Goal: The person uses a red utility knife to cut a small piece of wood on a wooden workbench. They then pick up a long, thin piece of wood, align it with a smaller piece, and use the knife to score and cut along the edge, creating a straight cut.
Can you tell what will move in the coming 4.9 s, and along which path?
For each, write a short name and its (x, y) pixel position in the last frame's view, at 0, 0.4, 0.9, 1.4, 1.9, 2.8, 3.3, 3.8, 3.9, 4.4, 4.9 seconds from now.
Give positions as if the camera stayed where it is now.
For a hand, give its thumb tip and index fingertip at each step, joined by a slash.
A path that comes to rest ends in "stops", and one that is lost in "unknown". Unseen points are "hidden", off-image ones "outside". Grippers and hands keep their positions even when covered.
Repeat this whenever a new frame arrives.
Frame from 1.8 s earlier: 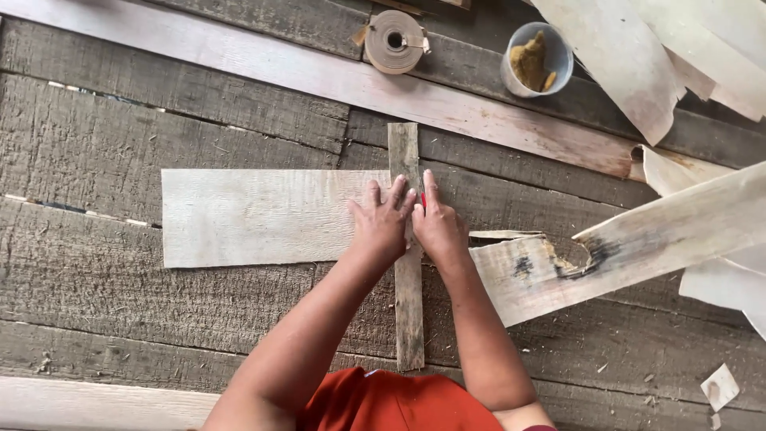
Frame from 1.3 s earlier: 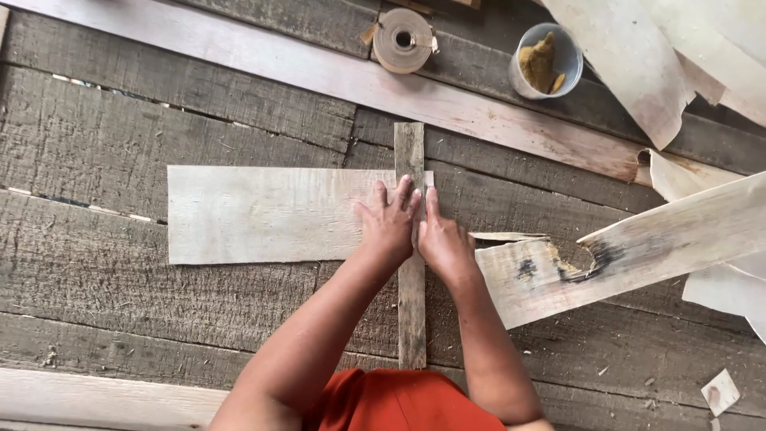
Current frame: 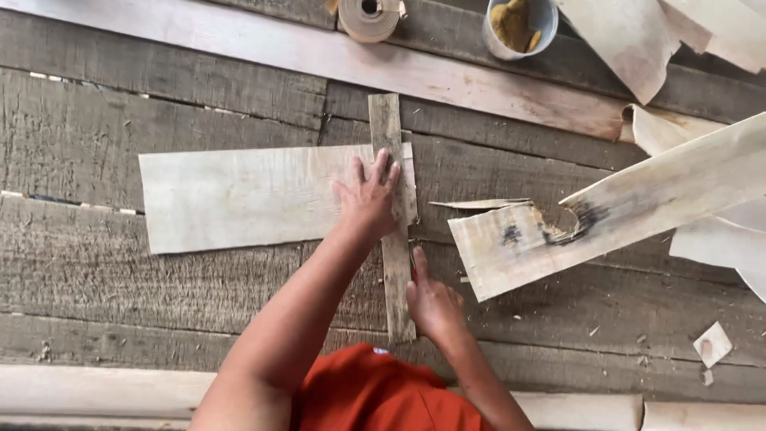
red utility knife: (414, 274) (436, 251) (430, 250) (462, 251) (456, 252) (412, 266) (408, 267) (417, 249) (419, 246) (429, 227) (417, 250)
long thin wooden straightedge: (393, 218) (396, 221) (397, 220) (455, 212) (448, 211) (389, 217) (390, 215) (391, 213) (390, 212) (389, 216) (388, 219)
pale rectangular veneer sheet: (279, 195) (279, 195) (279, 195) (284, 195) (287, 193) (331, 187) stops
left hand: (390, 225)/(394, 169) (390, 221)/(398, 172) (393, 228)/(397, 172) (345, 238)/(334, 163) (349, 177)/(340, 155) (388, 211)/(379, 167) (390, 210)/(381, 167) (390, 209)/(384, 166) (391, 208)/(384, 165) (392, 220)/(388, 168) (390, 223)/(386, 169)
right hand: (410, 288)/(419, 251) (430, 261)/(442, 229) (398, 257)/(438, 221) (432, 257)/(475, 225) (425, 263)/(468, 223) (382, 286)/(418, 239) (385, 287)/(416, 239) (383, 288)/(410, 240) (383, 287)/(411, 239) (403, 243)/(439, 205) (396, 266)/(427, 227)

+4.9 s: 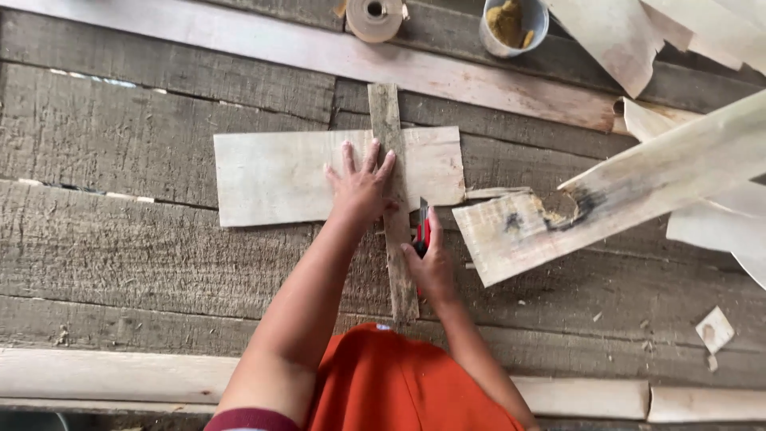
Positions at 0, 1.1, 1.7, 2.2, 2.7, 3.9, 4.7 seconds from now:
red utility knife: (423, 232) (410, 165) hidden hidden hidden (407, 159) hidden
left hand: (395, 207)/(391, 156) (395, 207)/(395, 155) (389, 203)/(395, 155) (393, 206)/(393, 155) (381, 190)/(397, 141) (389, 201)/(396, 153) (388, 200)/(396, 154)
right hand: (403, 248)/(432, 209) (404, 169)/(412, 137) (405, 179)/(408, 144) (410, 231)/(416, 193) (401, 263)/(415, 221) (401, 163)/(408, 132) (402, 185)/(409, 158)

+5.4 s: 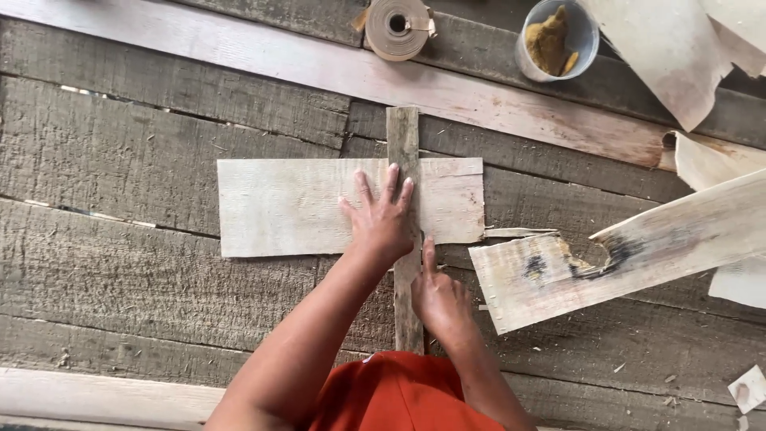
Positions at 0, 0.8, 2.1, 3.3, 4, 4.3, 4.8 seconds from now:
red utility knife: hidden (428, 297) (447, 314) (447, 314) (448, 323) (446, 296) (433, 187)
right hand: (419, 279)/(431, 244) (422, 312)/(429, 277) (465, 188)/(478, 194) (475, 166)/(489, 165) (435, 283)/(448, 266) (438, 315)/(453, 303) (429, 200)/(440, 189)

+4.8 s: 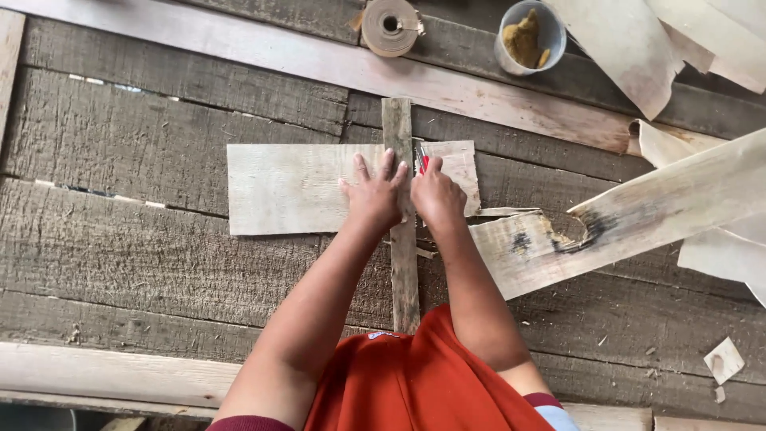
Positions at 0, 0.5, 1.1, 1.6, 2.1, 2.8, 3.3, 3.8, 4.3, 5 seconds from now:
red utility knife: (424, 165) (419, 222) (425, 252) (429, 250) (436, 230) (411, 226) (420, 264) (428, 342) stops
long thin wooden straightedge: (402, 217) (401, 214) (401, 216) (403, 213) (401, 215) (401, 213) (401, 215) (398, 222) (406, 218) (465, 201)
left hand: (402, 221)/(404, 169) (396, 219)/(402, 168) (401, 222)/(403, 168) (401, 218)/(403, 167) (401, 220)/(402, 168) (400, 208)/(402, 168) (401, 218)/(403, 169) (393, 220)/(388, 193) (340, 237)/(342, 224) (262, 216)/(232, 210)
right hand: (421, 177)/(431, 169) (417, 230)/(428, 219) (419, 265)/(435, 253) (428, 261)/(438, 256) (440, 241)/(448, 234) (414, 235)/(427, 225) (414, 273)/(433, 257) (389, 281)/(410, 246) (400, 260)/(417, 229) (406, 219)/(416, 202)

